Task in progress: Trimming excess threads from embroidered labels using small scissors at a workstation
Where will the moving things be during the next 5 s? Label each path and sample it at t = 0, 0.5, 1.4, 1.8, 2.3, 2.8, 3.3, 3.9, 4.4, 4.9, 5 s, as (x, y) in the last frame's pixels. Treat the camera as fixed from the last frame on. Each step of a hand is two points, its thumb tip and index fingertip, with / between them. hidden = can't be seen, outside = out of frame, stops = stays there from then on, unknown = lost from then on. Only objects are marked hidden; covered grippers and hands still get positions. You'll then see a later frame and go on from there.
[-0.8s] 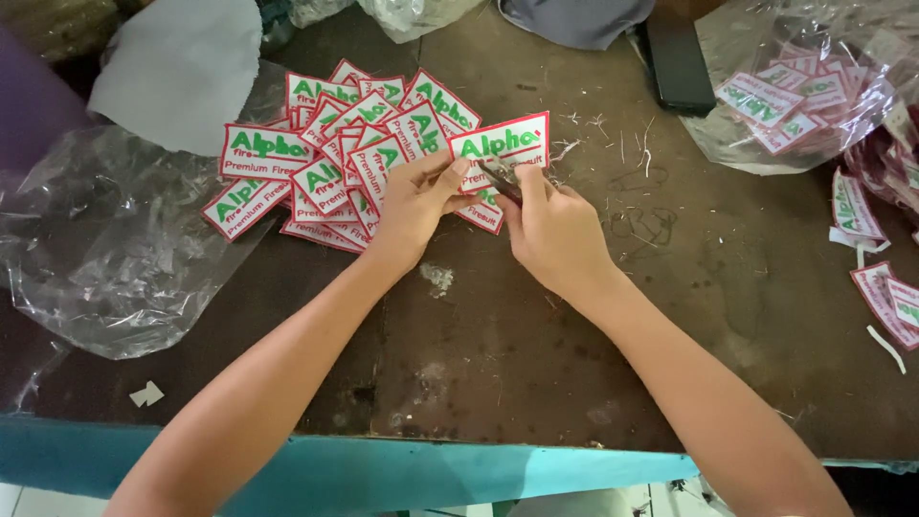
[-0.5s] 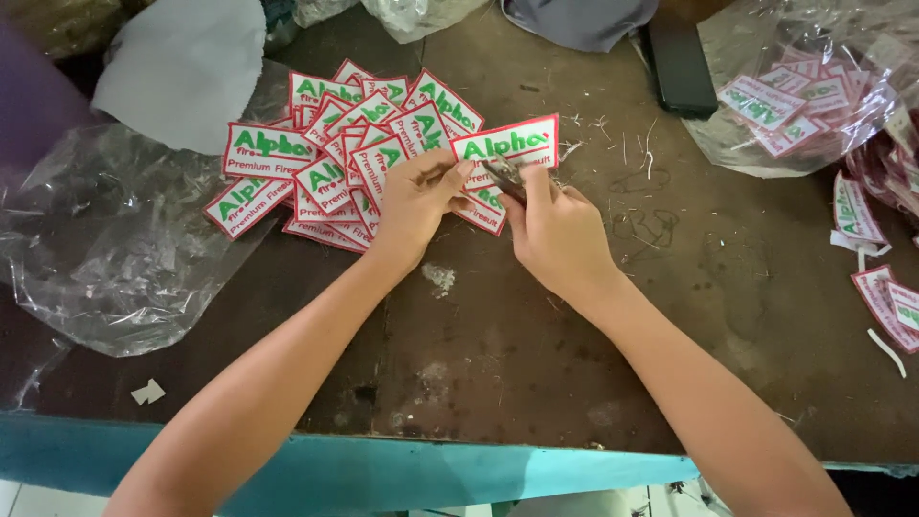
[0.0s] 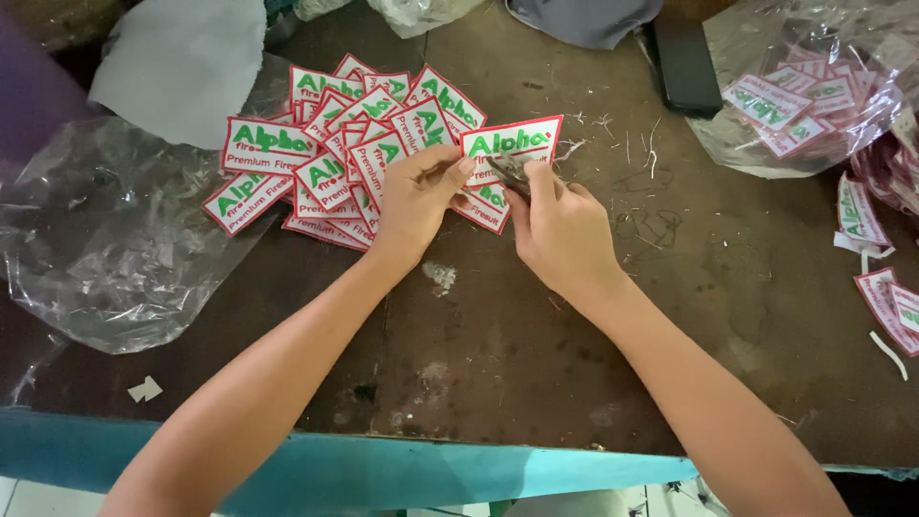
red-bordered Alpha embroidered label: (511, 151) (513, 158) (512, 172) (507, 164) (508, 163) (508, 165) (511, 165) (504, 156) stops

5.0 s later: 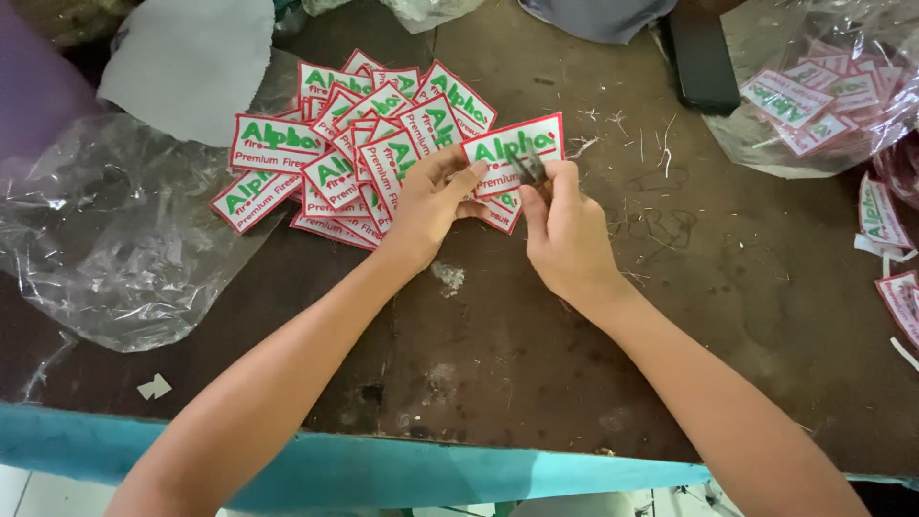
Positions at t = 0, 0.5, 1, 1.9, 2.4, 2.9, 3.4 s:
left hand: (480, 165)/(484, 159) (483, 169)/(485, 157) (481, 168)/(484, 152) (484, 169)/(485, 148) (484, 167)/(487, 147) (488, 166)/(489, 141) (487, 173)/(493, 141)

